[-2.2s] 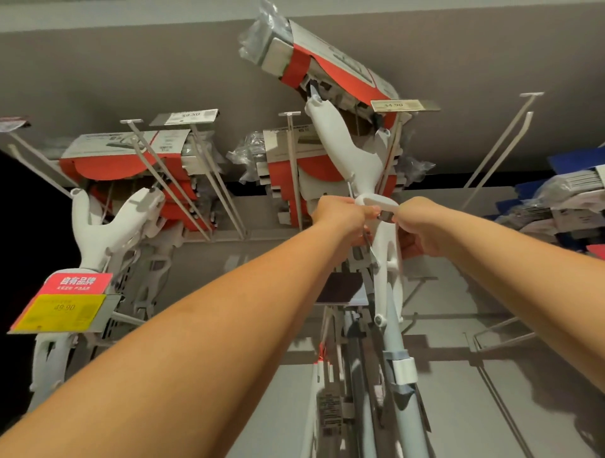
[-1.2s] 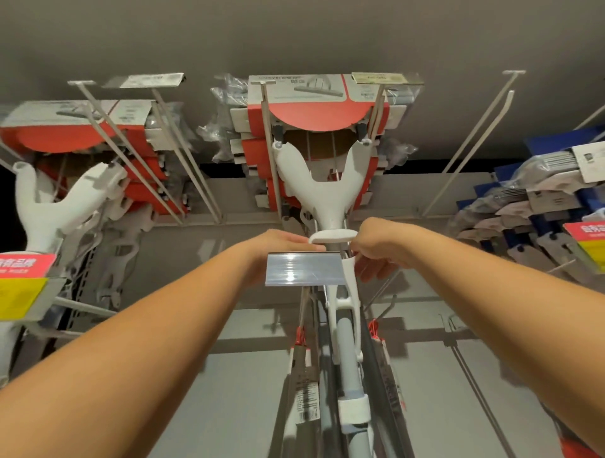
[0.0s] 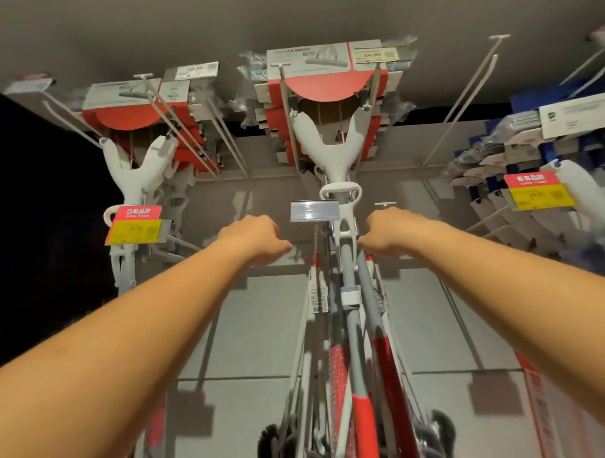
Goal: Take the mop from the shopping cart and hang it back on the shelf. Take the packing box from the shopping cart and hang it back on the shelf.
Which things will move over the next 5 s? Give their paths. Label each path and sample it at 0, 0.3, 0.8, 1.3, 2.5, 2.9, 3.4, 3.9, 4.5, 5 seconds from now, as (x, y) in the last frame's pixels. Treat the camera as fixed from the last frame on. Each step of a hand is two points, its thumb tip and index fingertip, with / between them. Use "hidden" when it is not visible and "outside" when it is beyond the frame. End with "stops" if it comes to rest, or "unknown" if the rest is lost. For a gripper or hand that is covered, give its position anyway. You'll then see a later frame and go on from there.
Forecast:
left hand: (290, 240)/(276, 246) (288, 308)/(279, 300) outside unknown
right hand: (361, 239)/(378, 245) (355, 311)/(375, 316) outside unknown

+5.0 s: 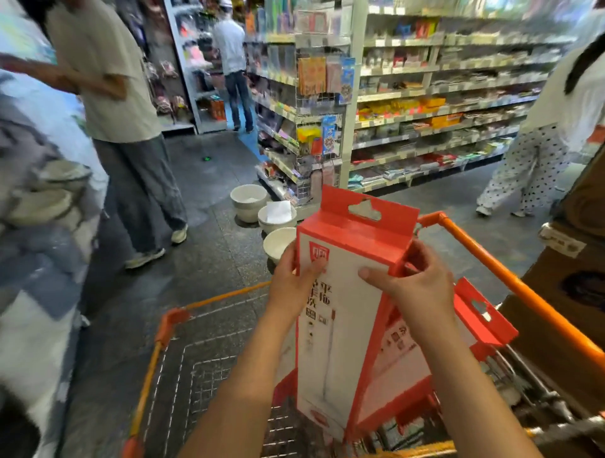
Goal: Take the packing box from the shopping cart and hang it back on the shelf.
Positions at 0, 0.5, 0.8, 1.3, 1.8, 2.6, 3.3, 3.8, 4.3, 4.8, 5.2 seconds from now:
red and white FIFO mop box: (342, 326) (286, 294) (158, 335) hidden hidden hidden hidden hidden hidden hidden hidden
left hand: (320, 258)/(315, 244) (251, 237)/(232, 224) outside unknown
right hand: (354, 270)/(385, 238) (308, 220)/(320, 153) (111, 305)/(125, 212) unknown

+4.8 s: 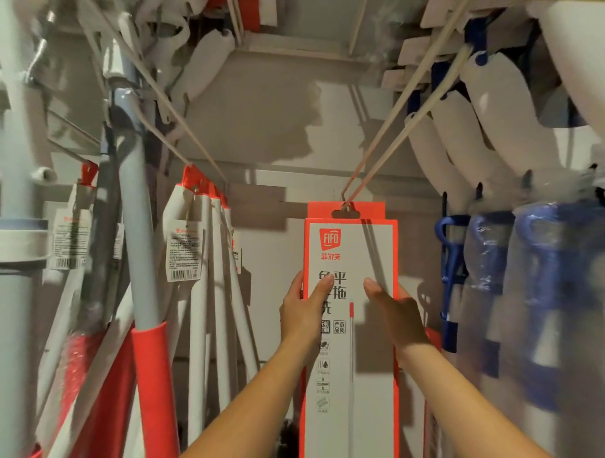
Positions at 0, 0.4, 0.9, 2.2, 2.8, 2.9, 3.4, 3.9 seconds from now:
red and white FIFO mop box: (351, 340) (350, 349) (336, 356) stops
left hand: (329, 277)/(327, 271) (329, 286)/(328, 277) outside unknown
right hand: (365, 280)/(364, 274) (382, 283)/(383, 282) outside unknown

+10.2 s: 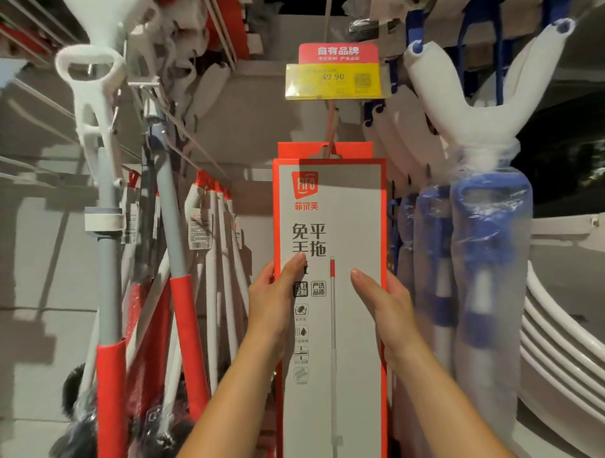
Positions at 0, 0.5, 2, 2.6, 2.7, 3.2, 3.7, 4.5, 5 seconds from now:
red and white FIFO mop box: (332, 312) (322, 299) (312, 319) (312, 319) (312, 319) (312, 319) hidden hidden hidden
left hand: (302, 255)/(309, 255) (300, 258)/(306, 259) outside/(309, 440) outside outside unknown
right hand: (351, 272)/(349, 256) (336, 274)/(333, 269) outside/(370, 449) outside outside unknown

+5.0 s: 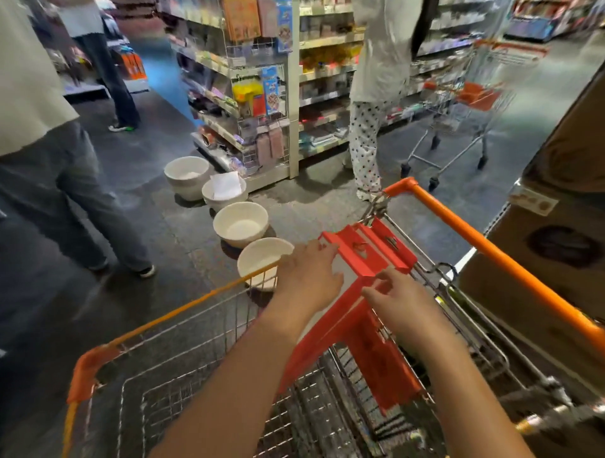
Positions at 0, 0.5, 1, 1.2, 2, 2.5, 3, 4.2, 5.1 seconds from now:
red and white FIFO mop box: (312, 326) (300, 318) (302, 321) (287, 323) (241, 329) (229, 306) (191, 283) hidden hidden
left hand: (342, 268)/(335, 240) (333, 278)/(335, 272) (310, 274)/(331, 261) (305, 266)/(328, 246) (220, 290)/(198, 247) (174, 285)/(166, 269) (31, 282)/outside unknown
right hand: (361, 284)/(371, 278) (346, 292)/(364, 272) (346, 298)/(353, 268) (322, 298)/(324, 264) (224, 322)/(265, 286) (197, 292)/(226, 203) (197, 364)/(198, 223) unknown

